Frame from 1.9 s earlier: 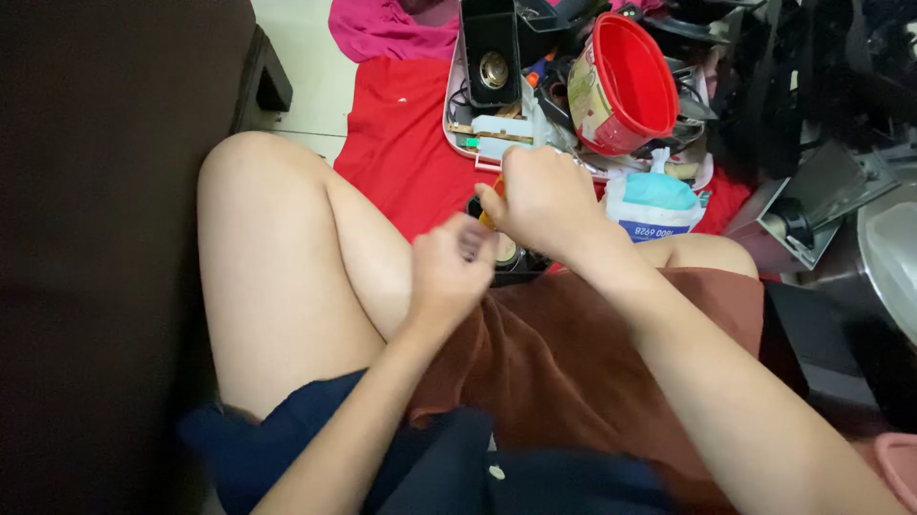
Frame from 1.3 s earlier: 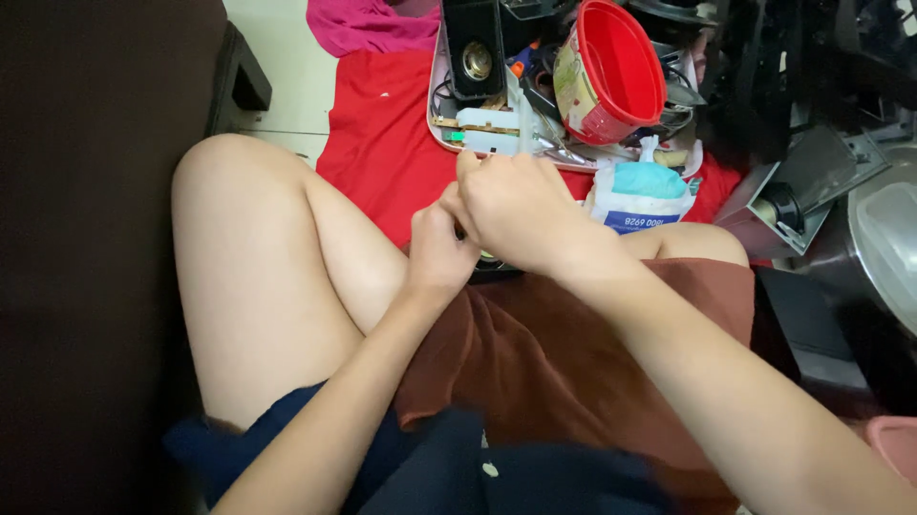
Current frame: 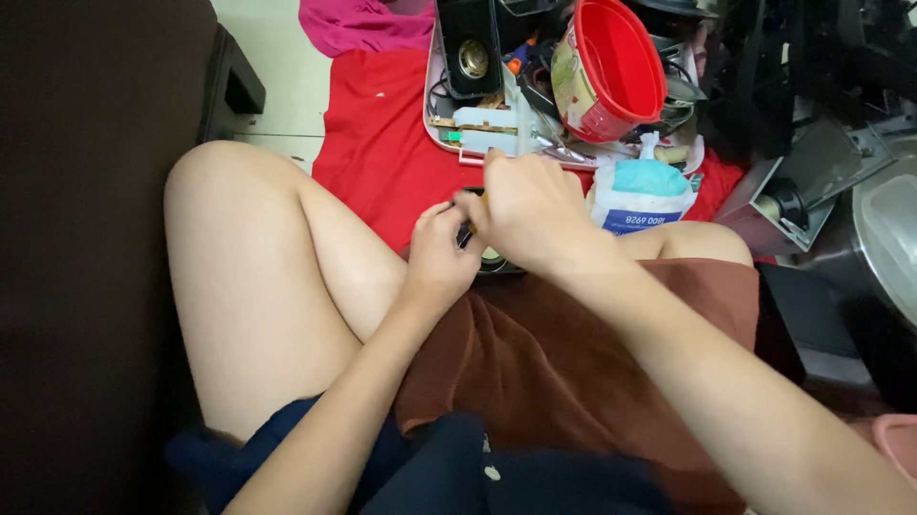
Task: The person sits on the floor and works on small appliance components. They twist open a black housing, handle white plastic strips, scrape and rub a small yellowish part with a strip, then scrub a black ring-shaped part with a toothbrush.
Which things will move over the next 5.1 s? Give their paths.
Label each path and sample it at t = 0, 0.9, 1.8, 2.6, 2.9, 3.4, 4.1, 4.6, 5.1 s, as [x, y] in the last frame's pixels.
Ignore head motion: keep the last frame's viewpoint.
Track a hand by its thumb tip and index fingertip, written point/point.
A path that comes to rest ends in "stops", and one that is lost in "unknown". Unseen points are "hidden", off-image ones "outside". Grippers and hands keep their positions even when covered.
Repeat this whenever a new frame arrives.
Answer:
left hand: [482, 234]/[480, 225] [484, 236]/[479, 212] [475, 224]/[467, 215] [483, 221]/[482, 203] [488, 233]/[474, 203] [498, 230]/[472, 203] [492, 226]/[476, 204] [509, 237]/[485, 201] [497, 234]/[475, 199]
right hand: [470, 198]/[502, 185] [466, 190]/[502, 186] [474, 201]/[466, 182] [466, 194]/[497, 180] [484, 215]/[478, 188] [472, 189]/[513, 181] [461, 173]/[516, 188] [504, 215]/[498, 187] [487, 208]/[506, 196]

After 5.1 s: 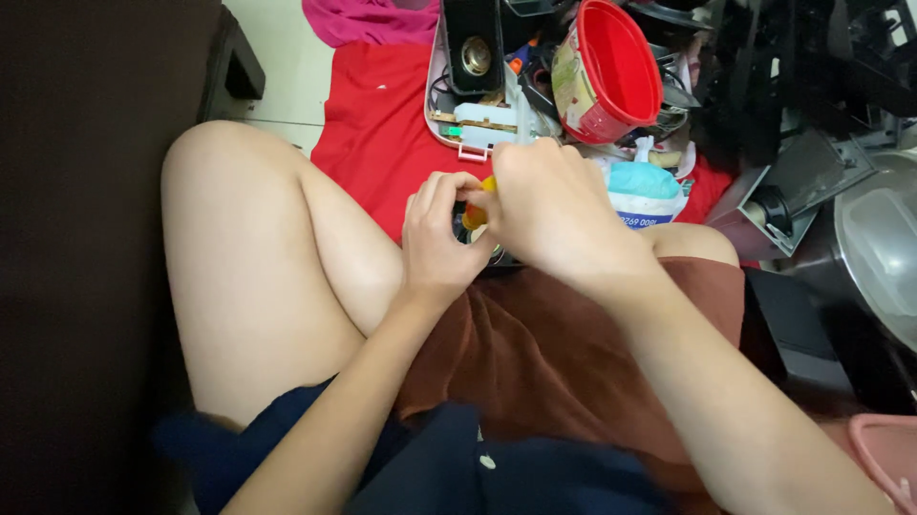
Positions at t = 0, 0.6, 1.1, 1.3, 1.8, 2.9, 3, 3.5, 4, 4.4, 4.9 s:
yellow and red screwdriver: [476, 215] [476, 206] [463, 216] [467, 214] [471, 191] [474, 219] [468, 225] [463, 224] [458, 223] [462, 228] [467, 216]
left hand: [501, 224]/[480, 188] [490, 215]/[479, 188] [483, 226]/[473, 216] [487, 221]/[467, 198] [485, 210]/[464, 168] [488, 234]/[483, 205] [493, 240]/[478, 217] [487, 224]/[469, 218] [485, 217]/[466, 215] [482, 217]/[469, 223] [488, 227]/[473, 219]
right hand: [492, 196]/[512, 186] [465, 188]/[509, 183] [467, 185]/[490, 177] [458, 179]/[504, 179] [480, 175]/[510, 170] [466, 163]/[513, 177] [459, 163]/[508, 177] [466, 215]/[466, 194] [460, 187]/[469, 178] [469, 202]/[470, 167] [469, 214]/[483, 173]

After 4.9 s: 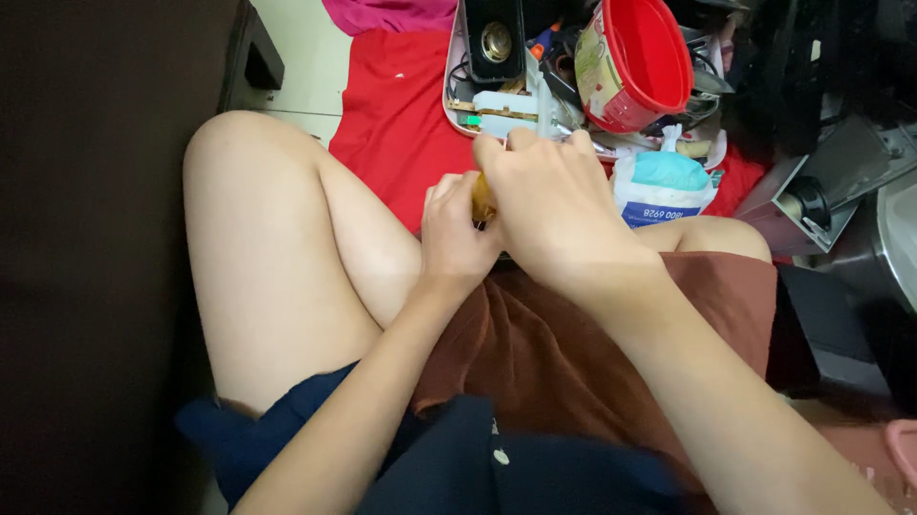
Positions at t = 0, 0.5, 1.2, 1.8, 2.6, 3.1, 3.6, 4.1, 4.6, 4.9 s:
yellow and red screwdriver: [483, 205] [481, 206] [479, 194] [485, 203] [487, 199] [487, 200] [484, 220] [487, 203] [487, 206] [526, 203]
black speaker housing: hidden hidden [502, 249] [503, 242] [507, 246] [507, 246] [505, 247] [503, 247] [504, 255] [515, 223]
left hand: [504, 216]/[489, 208] [498, 214]/[489, 200] [513, 198]/[488, 199] [506, 215]/[492, 187] [504, 213]/[490, 197] [506, 217]/[498, 201] [507, 217]/[489, 213] [503, 215]/[495, 206] [502, 218]/[487, 209] [539, 240]/[485, 162]
right hand: [485, 203]/[500, 160] [488, 227]/[481, 187] [460, 203]/[510, 161] [495, 185]/[516, 166] [496, 205]/[495, 165] [497, 178]/[522, 160] [481, 173]/[527, 167] [499, 188]/[522, 157] [485, 199]/[495, 177] [527, 180]/[555, 176]

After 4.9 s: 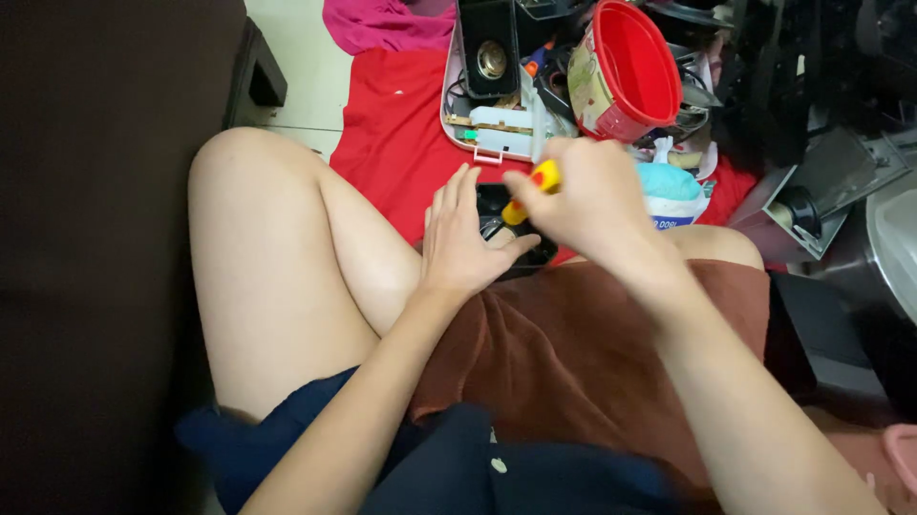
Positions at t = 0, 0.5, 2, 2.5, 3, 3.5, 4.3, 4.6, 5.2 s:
yellow and red screwdriver: [519, 209] [634, 182] [598, 195] stops
left hand: [532, 244]/[478, 171] [532, 283]/[465, 173] [502, 281]/[468, 181] [501, 283]/[465, 182] [503, 282]/[467, 182] [505, 282]/[469, 180] [502, 283]/[469, 183] [503, 285]/[468, 180] [519, 290]/[477, 183]
right hand: [516, 186]/[543, 182] [662, 193]/[678, 188] [510, 245]/[513, 226] [503, 248]/[513, 231] [509, 249]/[508, 228] [507, 256]/[511, 227] [511, 258]/[510, 228] [516, 248]/[512, 229] [603, 326]/[609, 281]

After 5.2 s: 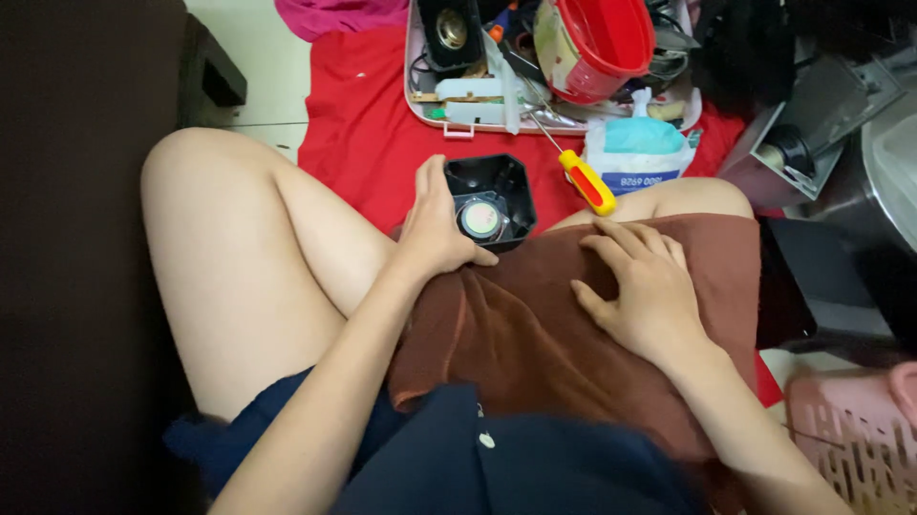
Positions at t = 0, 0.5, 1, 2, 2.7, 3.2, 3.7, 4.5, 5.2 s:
black speaker housing: [489, 202] [492, 203] [442, 186] [337, 104] stops
brown towel: [576, 326] [576, 326] [576, 326] [576, 326] [581, 332] [573, 325] [566, 318] [557, 312] [557, 312]
narrow translucent white plastic strip: [510, 93] [510, 93] [510, 93] [510, 93] [510, 93] [510, 93] [510, 93] [464, 174] [444, 185]
notched white plastic strip: [473, 104] [473, 104] [473, 104] [473, 104] [473, 104] [473, 104] [473, 104] [473, 104] [439, 95]
left hand: [493, 265]/[440, 158] [482, 265]/[461, 155] [460, 233]/[409, 157] [435, 183]/[377, 122] [403, 307]/[423, 297] [480, 272]/[475, 254] [484, 290]/[469, 274] [437, 139]/[456, 173] [430, 186]/[447, 177]
right hand: [579, 292]/[582, 246] [573, 283]/[574, 229] [576, 267]/[569, 246] [589, 274]/[583, 230] [492, 317]/[493, 274] [473, 366]/[487, 286] [512, 221]/[519, 198] [478, 197]/[500, 233] [459, 82]/[454, 76]

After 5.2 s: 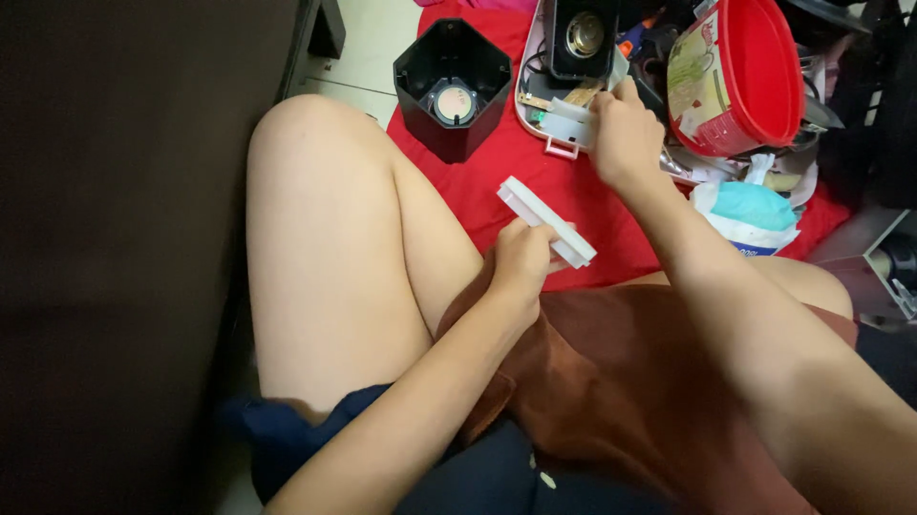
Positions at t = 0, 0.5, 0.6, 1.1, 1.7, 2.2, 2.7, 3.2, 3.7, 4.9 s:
narrow translucent white plastic strip: [546, 222] [553, 221] [573, 232] [565, 258] [563, 264] [556, 262] [581, 299] [581, 296] [582, 295] [554, 234]
notched white plastic strip: [572, 126] [596, 245] [596, 259] [578, 271] [572, 271] [563, 267] [586, 305] [585, 304] [586, 303] [572, 247]
white and blue plastic bag: [748, 217] [748, 217] [748, 217] [748, 217] [748, 217] [748, 217] [743, 248] [829, 236] [787, 249] [787, 249]
left hand: [551, 232]/[568, 226] [568, 263]/[557, 239] [581, 281]/[574, 259] [588, 299]/[572, 280] [591, 295]/[561, 271] [549, 300]/[535, 260] [551, 319]/[560, 294] [553, 318]/[557, 292] [557, 318]/[557, 290] [568, 235]/[557, 238]
right hand: [602, 123]/[597, 113] [604, 252]/[608, 250] [597, 267]/[605, 262] [598, 271]/[585, 283] [632, 272]/[634, 281] [678, 387]/[699, 329] [734, 294]/[740, 268] [860, 286]/[876, 279] [762, 289]/[761, 292] [774, 308]/[763, 311]

